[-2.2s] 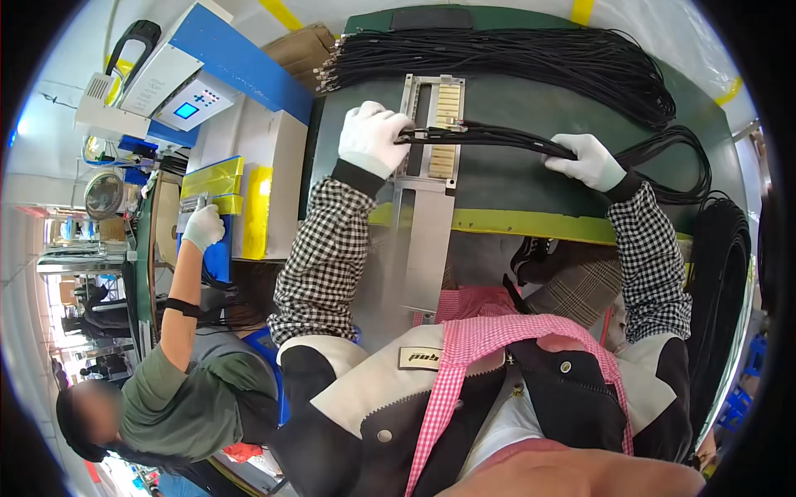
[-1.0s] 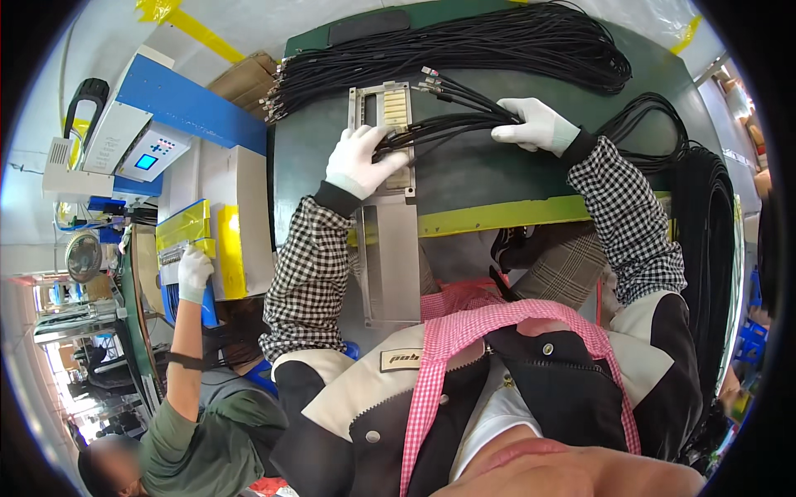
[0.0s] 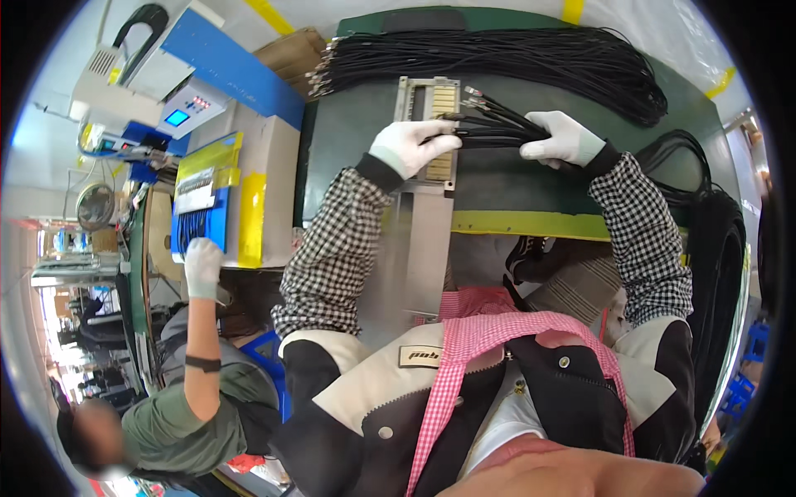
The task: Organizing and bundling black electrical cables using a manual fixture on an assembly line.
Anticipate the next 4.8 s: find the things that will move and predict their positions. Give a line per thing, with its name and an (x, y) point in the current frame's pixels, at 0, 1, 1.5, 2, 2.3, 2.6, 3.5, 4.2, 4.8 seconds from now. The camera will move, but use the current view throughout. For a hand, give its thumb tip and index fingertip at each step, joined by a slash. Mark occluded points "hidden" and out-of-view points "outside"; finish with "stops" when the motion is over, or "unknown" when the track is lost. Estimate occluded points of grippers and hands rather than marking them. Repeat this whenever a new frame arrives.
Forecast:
bunch of black cables with connectors: (516, 130) (483, 165) (515, 145) (488, 146) (548, 190) (533, 181) (544, 145) (529, 138) (513, 133)
slotted metal cable fixture: (427, 190) (427, 190) (443, 201) (421, 210) (423, 211) (422, 208) (415, 203) stops
left hand: (458, 145)/(449, 134) (473, 118)/(478, 98) (406, 242)/(374, 219) (413, 273)/(374, 236) (411, 215)/(398, 179) (441, 177)/(442, 151) (385, 174)/(381, 154) (405, 185)/(402, 173) (391, 206)/(384, 181)
right hand: (525, 151)/(525, 146) (479, 177)/(480, 174) (514, 162)/(504, 150) (481, 166)/(475, 157) (488, 188)/(475, 143) (543, 192)/(534, 163) (468, 160)/(464, 145) (434, 189)/(429, 171) (463, 183)/(455, 176)

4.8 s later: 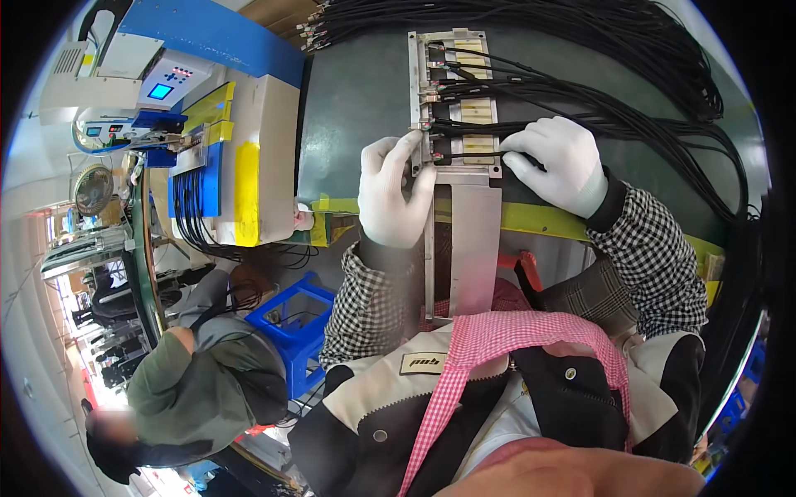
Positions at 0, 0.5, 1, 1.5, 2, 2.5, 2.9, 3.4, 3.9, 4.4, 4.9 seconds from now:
bunch of black cables with connectors: (591, 109) (588, 109) (587, 108) (600, 111) (615, 121) (604, 108) (588, 102) (565, 68) (595, 84) (617, 110) (599, 95)
left hand: (428, 173)/(421, 142) (424, 177)/(415, 157) (427, 175)/(419, 158) (451, 177)/(450, 151) (443, 150)/(439, 132) (442, 122)/(438, 104) (463, 112)/(457, 103) (463, 80)/(458, 71) (477, 107)/(474, 99) (444, 115)/(447, 97) (418, 141)/(426, 109)

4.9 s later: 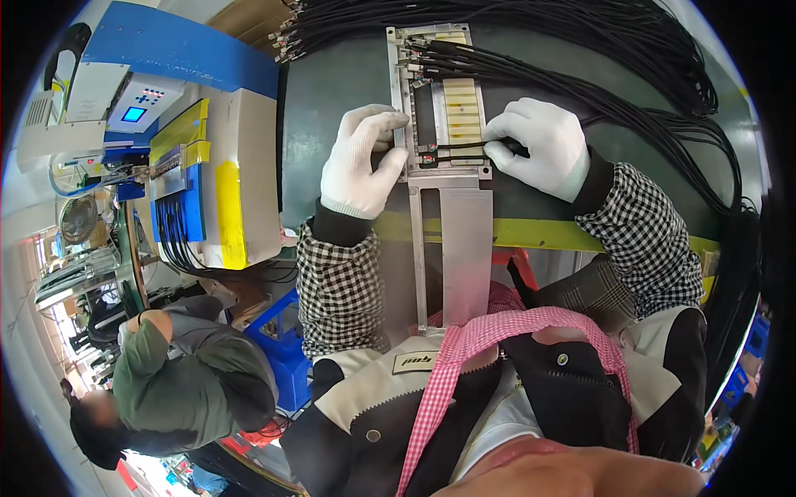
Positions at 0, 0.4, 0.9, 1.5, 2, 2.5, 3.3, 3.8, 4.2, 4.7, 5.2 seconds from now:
bunch of black cables with connectors: (585, 97) (584, 98) (595, 106) (610, 110) (614, 97) (613, 102) (595, 99) (596, 99) (618, 108) (610, 111) (620, 116)
left hand: (397, 155)/(404, 122) (398, 156)/(403, 130) (417, 156)/(431, 131) (432, 104)/(423, 82) (439, 80)/(437, 64) (425, 101)/(425, 82) (397, 126)/(398, 109) (409, 138)/(420, 121) (434, 152)/(448, 139) (410, 96)/(417, 80) (406, 99)/(409, 81)
right hand: (503, 140)/(497, 133) (502, 141)/(497, 134) (499, 145)/(493, 140) (492, 99)/(483, 77) (468, 90)/(461, 65) (481, 109)/(476, 94) (503, 122)/(502, 121) (495, 129)/(493, 127) (525, 128)/(522, 115) (504, 132)/(497, 114) (508, 78)/(508, 62)

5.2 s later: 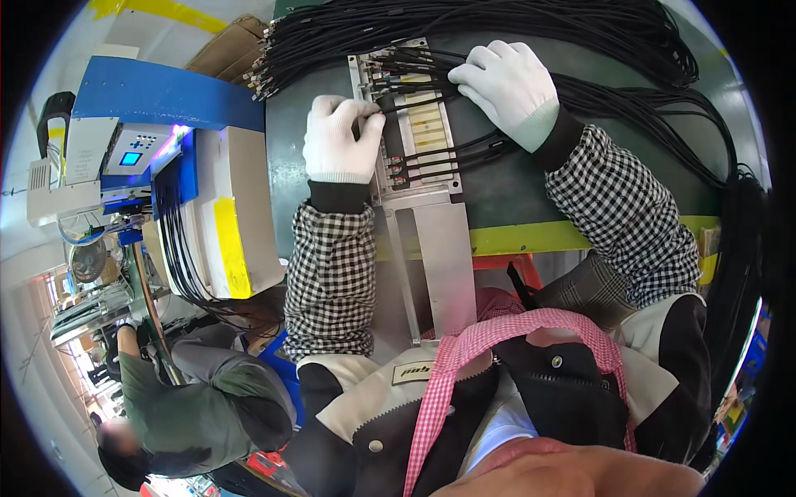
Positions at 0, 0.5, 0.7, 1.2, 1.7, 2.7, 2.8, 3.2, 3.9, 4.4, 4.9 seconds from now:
bunch of black cables with connectors: (585, 99) (580, 97) (580, 100) (572, 101) (564, 98) (558, 91) (559, 91) (574, 96) (556, 94) (555, 98) (566, 99)
left hand: (372, 121)/(372, 104) (359, 110)/(349, 80) (339, 103)/(328, 81) (377, 123)/(376, 111) (367, 142)/(374, 123) (403, 155)/(407, 142) (397, 147)/(399, 135) (388, 102)/(384, 88) (350, 139)/(369, 124) (355, 141)/(372, 127) (389, 134)/(400, 118)
right hand: (467, 84)/(464, 68) (462, 73)/(458, 64) (464, 79)/(457, 70) (443, 142)/(437, 130) (460, 118)/(458, 112) (456, 144)/(444, 134) (459, 146)/(442, 133) (443, 96)/(426, 69) (468, 109)/(450, 102) (471, 118)/(452, 106) (464, 139)/(437, 120)

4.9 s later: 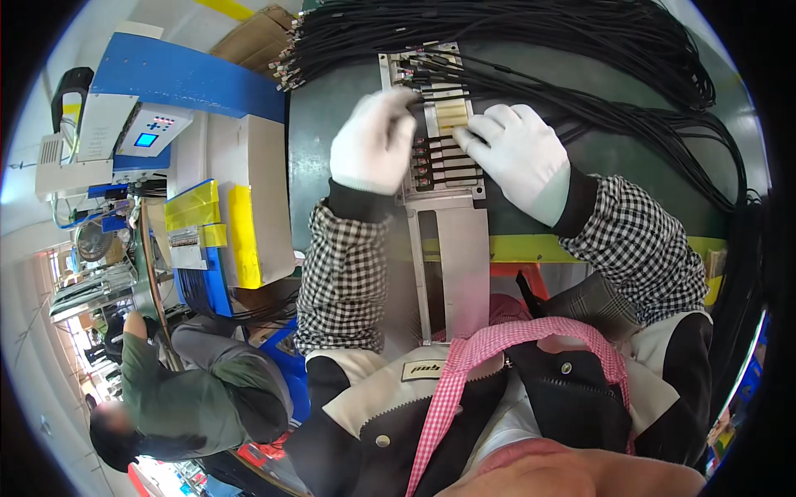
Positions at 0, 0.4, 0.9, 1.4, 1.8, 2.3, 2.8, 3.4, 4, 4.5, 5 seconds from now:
left hand: (415, 135)/(426, 120) (412, 116)/(413, 112) (390, 124)/(397, 117) (412, 137)/(427, 125) (424, 139)/(434, 127) (416, 98)/(413, 98) (381, 111)/(393, 96) (389, 118)/(413, 107) (418, 131)/(436, 117) (392, 81)/(382, 67) (409, 94)/(408, 89)
right hand: (488, 146)/(463, 125) (453, 118)/(440, 98) (471, 115)/(468, 109) (469, 119)/(468, 112) (483, 133)/(470, 115) (470, 101)/(467, 81) (453, 106)/(458, 98) (443, 103)/(449, 97) (474, 120)/(460, 100) (475, 64)/(472, 56) (462, 75)/(454, 59)

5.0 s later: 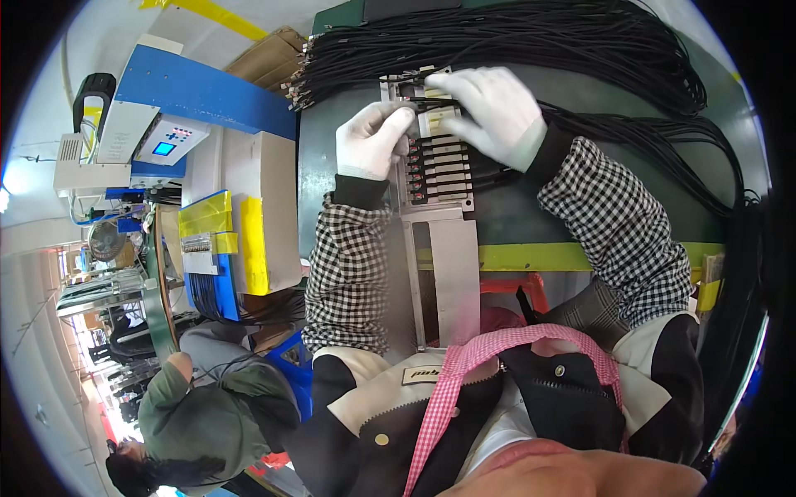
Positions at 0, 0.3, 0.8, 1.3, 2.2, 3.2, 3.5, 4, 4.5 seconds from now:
left hand: (406, 117)/(407, 112) (398, 129)/(395, 126) (392, 133)/(387, 120) (414, 135)/(422, 121) (396, 104)/(396, 94) (400, 133)/(411, 117) (403, 133)/(413, 119) (406, 110)/(406, 100) (390, 112)/(388, 106)
right hand: (454, 98)/(447, 84) (454, 118)/(451, 112) (463, 113)/(468, 110) (464, 124)/(461, 115) (435, 114)/(431, 100) (447, 109)/(442, 103) (480, 123)/(465, 107) (447, 96)/(436, 76) (436, 121)/(434, 115)

